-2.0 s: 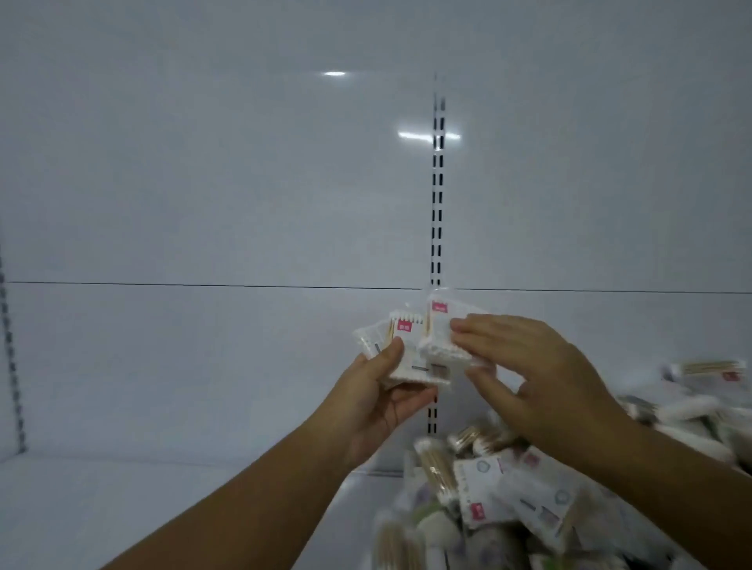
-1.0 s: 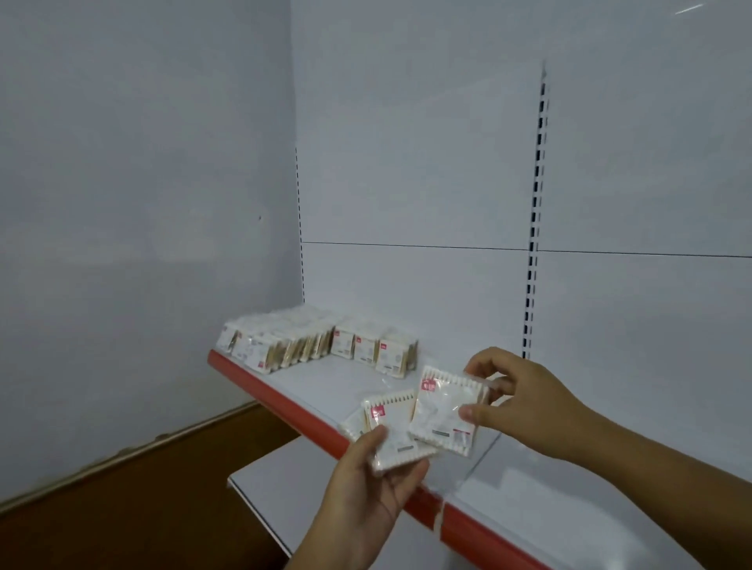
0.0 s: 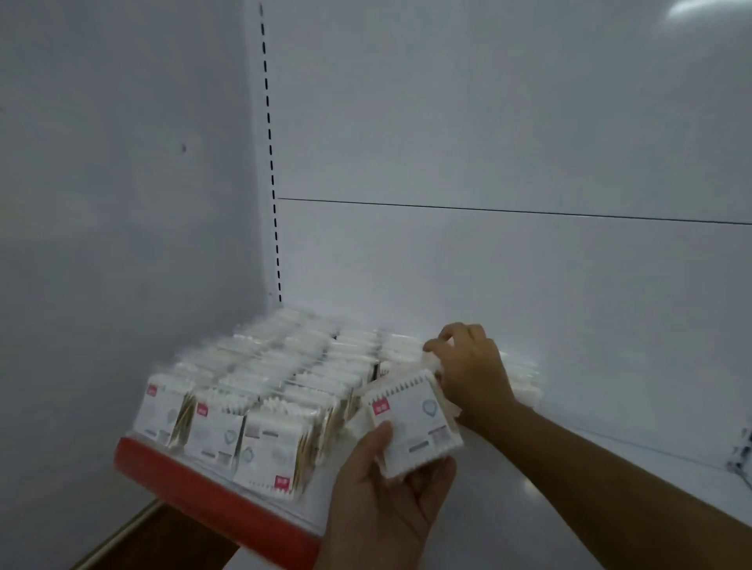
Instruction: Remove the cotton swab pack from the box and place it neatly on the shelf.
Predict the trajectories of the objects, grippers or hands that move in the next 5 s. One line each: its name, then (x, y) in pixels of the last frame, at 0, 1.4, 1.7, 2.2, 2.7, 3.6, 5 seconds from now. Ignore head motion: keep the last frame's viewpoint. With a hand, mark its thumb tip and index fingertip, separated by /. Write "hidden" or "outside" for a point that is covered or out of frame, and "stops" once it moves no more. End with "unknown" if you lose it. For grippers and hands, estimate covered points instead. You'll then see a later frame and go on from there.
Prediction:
white cotton swab pack with red logo: (414, 423) (521, 405) (506, 418) (495, 416) stops
white cotton swab pack with red logo: (362, 417) (449, 406) (456, 405) stops
left hand: (398, 423)/(418, 406) (457, 418)/(432, 400) (431, 420)/(421, 343) (441, 402)/(429, 345) (453, 397)/(411, 343) outside outside
right hand: (419, 362)/(425, 348) (523, 395)/(522, 372) (513, 420)/(510, 393) (505, 434)/(503, 383) (507, 436)/(509, 384) outside unknown

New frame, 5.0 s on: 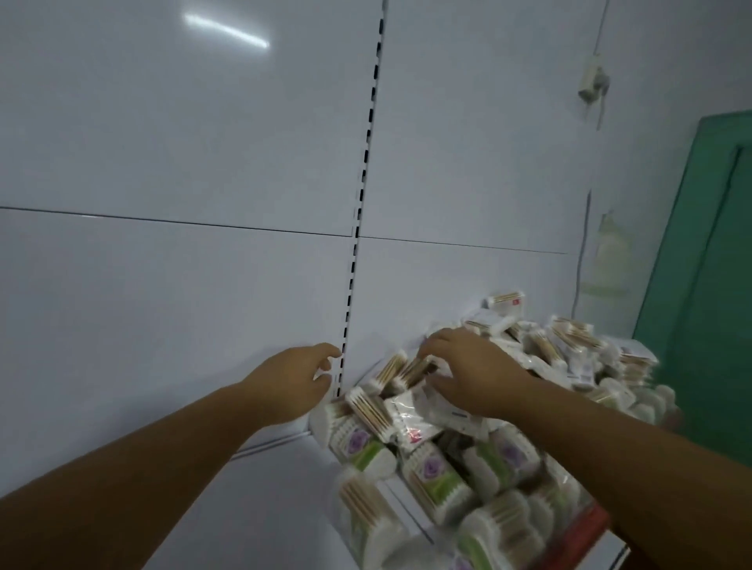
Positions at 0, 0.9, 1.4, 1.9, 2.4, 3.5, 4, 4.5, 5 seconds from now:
white cotton swab pack with red logo: hidden (309, 344) (286, 356) (291, 332) (228, 368) hidden hidden hidden hidden
white cotton swab pack with red logo: (387, 373) (387, 373) (362, 330) (329, 349) (283, 379) hidden hidden hidden hidden
white cotton swab pack with red logo: (411, 375) (411, 375) (411, 375) (409, 372) (374, 318) hidden hidden hidden hidden
left hand: (329, 370)/(341, 349) (308, 358)/(312, 345) (288, 356)/(293, 358) (323, 360)/(310, 341) (274, 390)/(260, 376) unknown
right hand: (422, 372)/(412, 349) (355, 335)/(344, 314) (379, 322)/(369, 319) (417, 363)/(382, 363) (381, 318)/(359, 313) unknown

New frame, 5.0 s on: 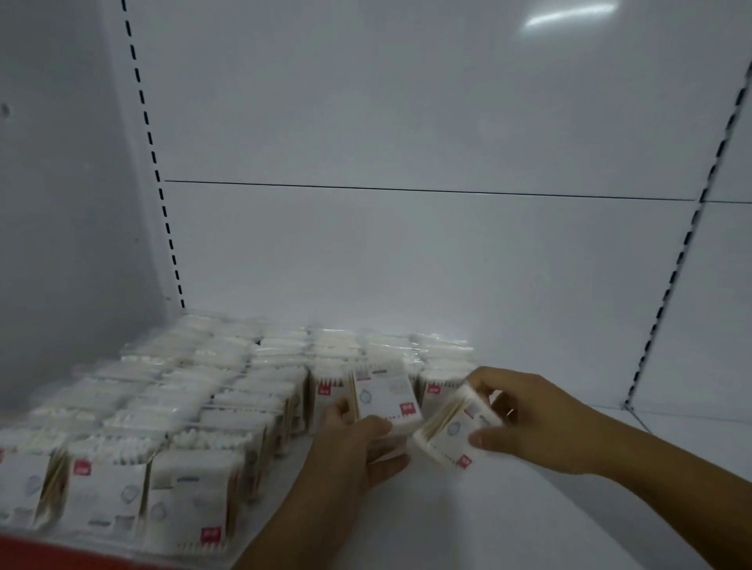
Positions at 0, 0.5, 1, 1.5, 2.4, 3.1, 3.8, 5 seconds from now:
white cotton swab pack with red logo: (387, 397) (409, 376) (398, 399) stops
white cotton swab pack with red logo: (458, 430) (461, 409) (457, 409) (451, 411) hidden hidden hidden hidden
left hand: (388, 423)/(382, 398) (396, 358)/(402, 343) (400, 377)/(412, 346) (382, 405)/(409, 344) outside outside outside outside
right hand: (469, 440)/(459, 408) (473, 418)/(493, 408) (462, 419)/(469, 405) (444, 411)/(456, 383) unknown

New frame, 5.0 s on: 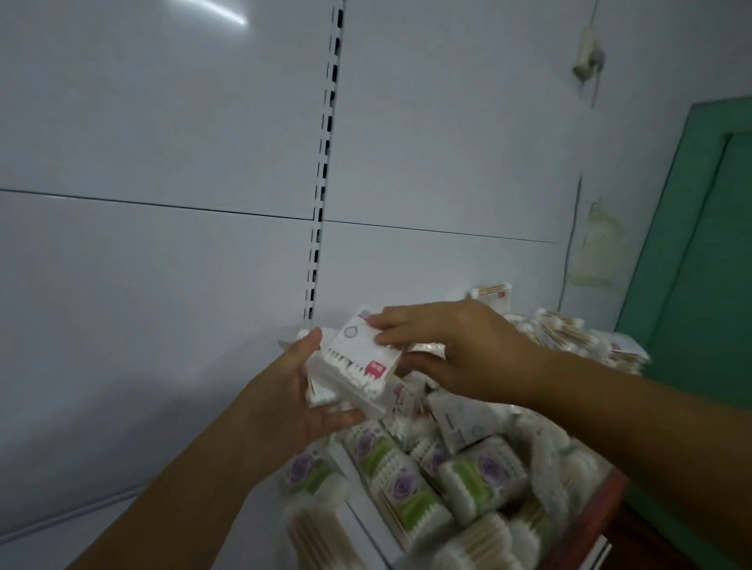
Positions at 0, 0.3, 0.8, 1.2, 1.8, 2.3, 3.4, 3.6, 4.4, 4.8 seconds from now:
white cotton swab pack with red logo: (317, 378) (337, 363) (377, 380) (284, 454) hidden hidden hidden hidden hidden hidden
white cotton swab pack with red logo: (358, 358) (375, 368) (408, 388) (308, 493) hidden hidden hidden hidden hidden hidden
white cotton swab pack with red logo: (510, 353) (507, 353) (565, 367) (365, 418) hidden hidden hidden hidden hidden hidden
left hand: (332, 341)/(358, 348) (362, 381)/(381, 364) (394, 394)/(407, 385) (325, 428)/(304, 405) unknown
right hand: (399, 361)/(377, 334) (500, 367)/(460, 346) (565, 375)/(558, 354) (344, 390)/(347, 372) unknown

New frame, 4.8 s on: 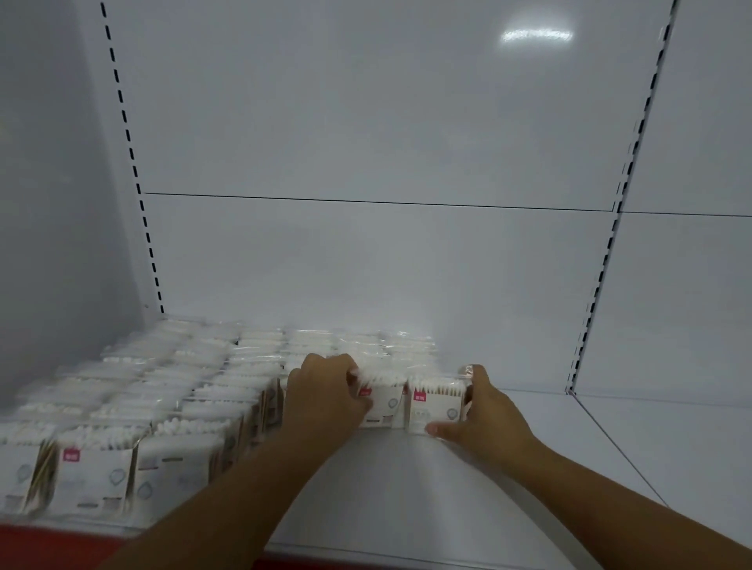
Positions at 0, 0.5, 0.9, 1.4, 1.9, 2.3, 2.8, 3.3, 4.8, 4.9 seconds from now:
white cotton swab pack with red logo: (435, 403) (408, 411) (408, 411) (408, 411) hidden hidden hidden hidden hidden hidden
left hand: (370, 392)/(356, 373) (356, 421)/(372, 338) (355, 419)/(376, 342) (356, 433)/(374, 338) outside outside outside outside outside outside
right hand: (425, 429)/(451, 373) (403, 416)/(402, 349) (389, 415)/(409, 354) (426, 381)/(436, 337) outside outside outside outside outside outside

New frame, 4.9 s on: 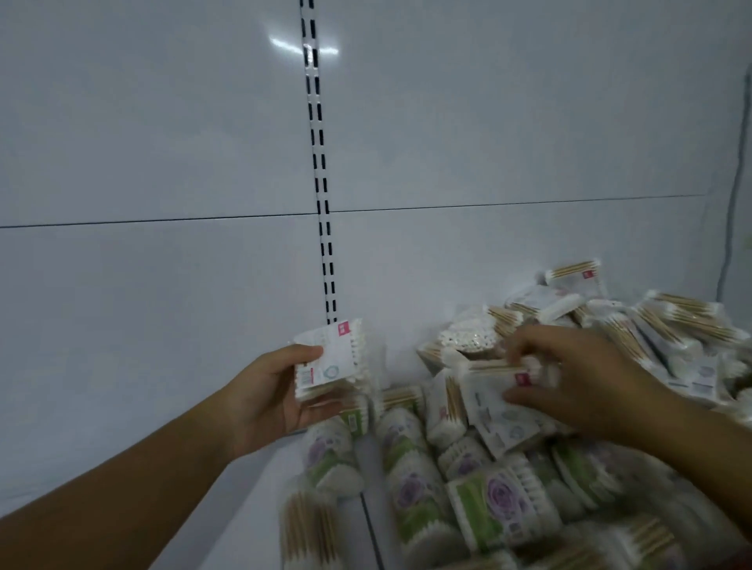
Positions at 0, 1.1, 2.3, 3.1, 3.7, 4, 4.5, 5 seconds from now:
white cotton swab pack with red logo: (505, 405) outside hidden hidden hidden hidden hidden hidden

